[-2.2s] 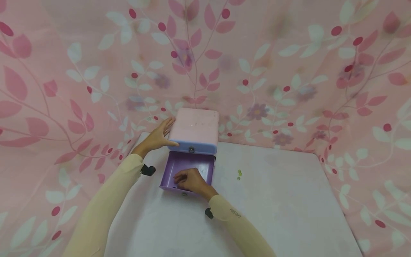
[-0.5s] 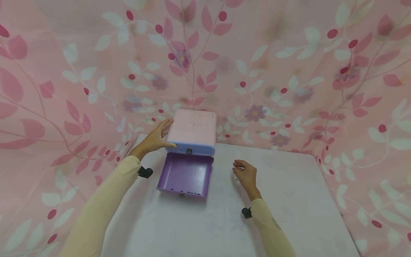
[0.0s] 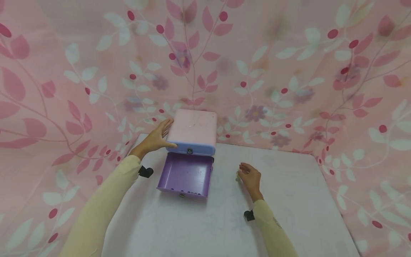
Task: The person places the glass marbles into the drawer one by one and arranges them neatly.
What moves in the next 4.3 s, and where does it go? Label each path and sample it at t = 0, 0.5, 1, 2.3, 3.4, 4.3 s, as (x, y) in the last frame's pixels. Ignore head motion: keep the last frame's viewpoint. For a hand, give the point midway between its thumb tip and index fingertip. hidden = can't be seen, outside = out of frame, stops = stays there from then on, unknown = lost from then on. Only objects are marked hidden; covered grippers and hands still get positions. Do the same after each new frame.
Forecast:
yellow-green glass marble: (238, 176) (238, 174) (238, 173) (231, 167) (216, 163) (201, 173)
right hand: (239, 168) (238, 171) (238, 172) (230, 164) (217, 161) (200, 170)

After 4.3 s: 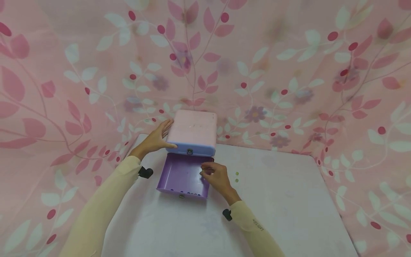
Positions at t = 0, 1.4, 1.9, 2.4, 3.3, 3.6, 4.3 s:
yellow-green glass marble: (201, 173) hidden hidden hidden hidden (200, 194) (200, 194)
right hand: (200, 170) (193, 186) (192, 188) (193, 189) (190, 183) (197, 175) (225, 169)

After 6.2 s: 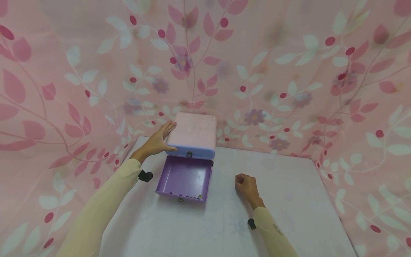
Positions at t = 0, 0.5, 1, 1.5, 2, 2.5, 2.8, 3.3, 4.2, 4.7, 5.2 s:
green glass marble: hidden hidden hidden (227, 175) (205, 169) (189, 180) (183, 185) hidden hidden hidden hidden
right hand: (235, 182) (236, 182) (235, 183) (226, 171) (203, 168) (186, 179) (181, 184) (177, 188) (173, 193) stops

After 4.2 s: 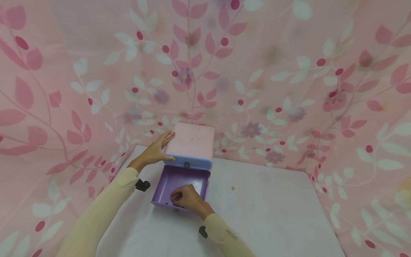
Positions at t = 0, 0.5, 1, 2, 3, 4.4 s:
right hand: (170, 202) (169, 203) (169, 204) (173, 199) (217, 182) (230, 188)

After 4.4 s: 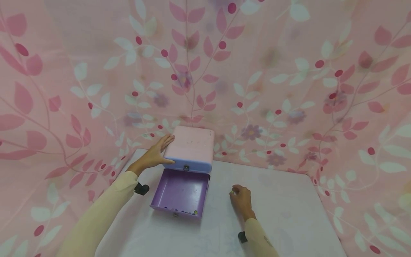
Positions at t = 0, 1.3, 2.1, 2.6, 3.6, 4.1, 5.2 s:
yellow-green glass marble: (232, 191) (233, 188) (217, 181) (199, 186) hidden hidden hidden
right hand: (230, 191) (232, 188) (216, 179) (196, 183) (168, 198) (163, 205) (155, 205)

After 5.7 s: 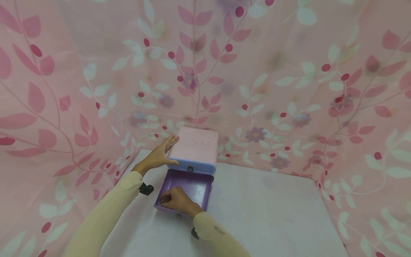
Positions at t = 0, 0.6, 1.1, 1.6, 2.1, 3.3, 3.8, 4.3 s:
right hand: (158, 205) (158, 202) (161, 198) (162, 215) (167, 233) (174, 221) stops

